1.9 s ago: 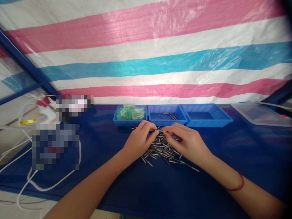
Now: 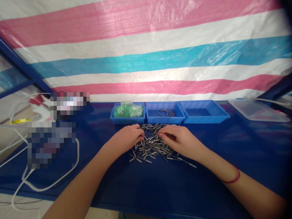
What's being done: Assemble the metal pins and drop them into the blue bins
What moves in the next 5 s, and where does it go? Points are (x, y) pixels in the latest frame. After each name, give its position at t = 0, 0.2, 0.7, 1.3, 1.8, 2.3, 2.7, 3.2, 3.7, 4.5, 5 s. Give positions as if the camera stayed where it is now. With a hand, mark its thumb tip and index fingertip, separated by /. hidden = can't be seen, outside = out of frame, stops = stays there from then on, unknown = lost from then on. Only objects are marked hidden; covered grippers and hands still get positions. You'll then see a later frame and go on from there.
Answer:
metal pin: (145, 137) (144, 134) (158, 128) (159, 131) (158, 128) (171, 112) hidden hidden hidden hidden hidden
metal pin: hidden hidden hidden hidden hidden hidden hidden hidden (143, 142) (157, 130) (156, 129)
left hand: (145, 138)/(144, 140) (144, 134)/(143, 137) (156, 129)/(157, 133) (161, 135)/(160, 136) (158, 131)/(155, 130) (143, 131)/(144, 132) (144, 142)/(145, 143) (143, 142)/(146, 144) (142, 143)/(143, 145) (157, 132)/(158, 134) (157, 132)/(153, 133)
right hand: (162, 136)/(158, 139) (161, 136)/(158, 138) (161, 130)/(159, 130) (162, 132)/(158, 132) (162, 130)/(158, 131) (177, 111)/(173, 111) (169, 121)/(165, 122) (167, 124)/(163, 125) (164, 125)/(161, 127) (161, 132)/(158, 131) (161, 132)/(158, 129)

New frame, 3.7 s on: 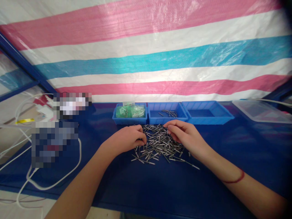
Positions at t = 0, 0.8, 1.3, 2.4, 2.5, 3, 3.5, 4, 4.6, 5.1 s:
metal pin: (145, 142) (160, 130) (159, 130) hidden hidden hidden hidden hidden hidden hidden
metal pin: hidden hidden hidden hidden hidden hidden (147, 138) (148, 135) (163, 131) (160, 131)
left hand: (144, 143)/(145, 146) (160, 133)/(161, 135) (159, 133)/(156, 133) (145, 141)/(148, 141) (145, 144)/(148, 144) (148, 142)/(145, 142) (147, 139)/(145, 140) (147, 134)/(146, 137) (164, 135)/(164, 138) (162, 136)/(159, 137)
right hand: (167, 126)/(163, 128) (163, 133)/(160, 131) (164, 133)/(160, 130) (171, 122)/(167, 124) (168, 124)/(165, 125) (165, 129)/(160, 131) (164, 132)/(159, 134) (162, 133)/(159, 134) (163, 134)/(162, 131) (164, 133)/(159, 131)

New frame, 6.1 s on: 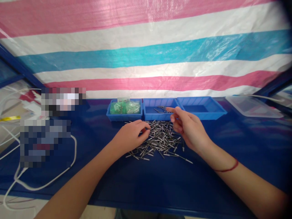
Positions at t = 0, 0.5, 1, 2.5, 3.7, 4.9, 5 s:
metal pin: hidden hidden (149, 131) (167, 106) hidden hidden hidden
metal pin: hidden hidden hidden hidden (154, 132) (157, 126) (157, 126)
left hand: (149, 131)/(150, 131) (152, 134)/(148, 136) (148, 132)/(147, 133) (155, 131)/(155, 122) (153, 134)/(153, 135) (158, 130)/(158, 128) (159, 130)/(159, 128)
right hand: (175, 107)/(167, 110) (166, 118)/(160, 121) (160, 127)/(156, 127) (174, 107)/(167, 109) (164, 120)/(159, 125) (159, 127)/(157, 126) (159, 127)/(155, 126)

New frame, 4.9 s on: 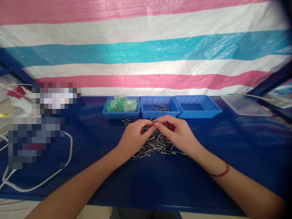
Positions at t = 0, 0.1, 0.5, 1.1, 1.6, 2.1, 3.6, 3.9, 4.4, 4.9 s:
metal pin: (154, 124) (154, 125) (154, 125) (156, 114) hidden hidden hidden hidden hidden hidden
metal pin: hidden hidden hidden hidden hidden (150, 127) (154, 120) (164, 107) hidden hidden
left hand: (155, 128)/(155, 126) (156, 128)/(156, 126) (156, 127)/(156, 126) (152, 125)/(151, 121) (149, 132)/(148, 133) (148, 129)/(148, 131) (152, 124)/(154, 121) (134, 130)/(134, 132) (125, 147)/(126, 152) (144, 129)/(145, 131)
right hand: (156, 125)/(154, 124) (156, 125)/(152, 124) (156, 126)/(151, 125) (158, 119)/(155, 122) (166, 109)/(160, 113) (155, 126)/(154, 130) (159, 120)/(159, 121) (164, 110)/(166, 103) (164, 118)/(160, 117) (156, 133)/(152, 134)

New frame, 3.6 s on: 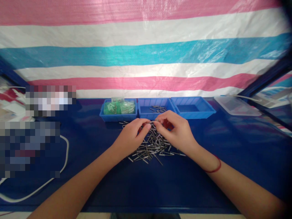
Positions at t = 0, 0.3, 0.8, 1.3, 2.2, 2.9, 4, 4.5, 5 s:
metal pin: (152, 122) (161, 109) hidden hidden hidden hidden hidden hidden hidden
metal pin: hidden hidden hidden hidden hidden (150, 125) (161, 111) hidden hidden
left hand: (150, 126)/(151, 123) (132, 133)/(132, 135) (123, 150)/(124, 155) (142, 132)/(143, 134) (144, 128)/(148, 129) (149, 130)/(148, 123) (148, 128)/(150, 118) (155, 139)/(152, 138) (148, 135)/(149, 135)
right hand: (156, 122)/(157, 123) (161, 112)/(163, 105) (162, 120)/(158, 119) (154, 135)/(150, 136) (154, 134)/(154, 135) (154, 128)/(151, 130) (162, 114)/(161, 112) (161, 119)/(156, 117) (152, 132)/(153, 134)

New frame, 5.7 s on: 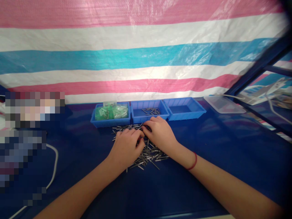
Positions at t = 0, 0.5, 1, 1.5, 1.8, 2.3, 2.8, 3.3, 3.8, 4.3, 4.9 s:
metal pin: (142, 127) (143, 128) (144, 130) (150, 109) hidden hidden hidden hidden hidden hidden hidden
metal pin: hidden hidden hidden hidden hidden hidden hidden hidden (123, 130) (138, 127) (143, 131)
left hand: (141, 140)/(143, 140) (144, 133)/(147, 132) (144, 135)/(144, 134) (141, 132)/(141, 127) (139, 135)/(142, 134) (126, 128)/(129, 127) (117, 134)/(118, 136) (120, 133)/(122, 135) (123, 132)/(121, 135) (137, 129)/(137, 131) (144, 135)/(144, 136)
right hand: (145, 127)/(144, 128) (146, 128)/(146, 131) (146, 131)/(141, 129) (154, 114)/(149, 113) (154, 119)/(151, 115) (155, 120)/(151, 115) (166, 114)/(165, 108) (166, 113)/(165, 108) (165, 114)/(163, 111) (145, 130)/(144, 132) (146, 133)/(144, 133)

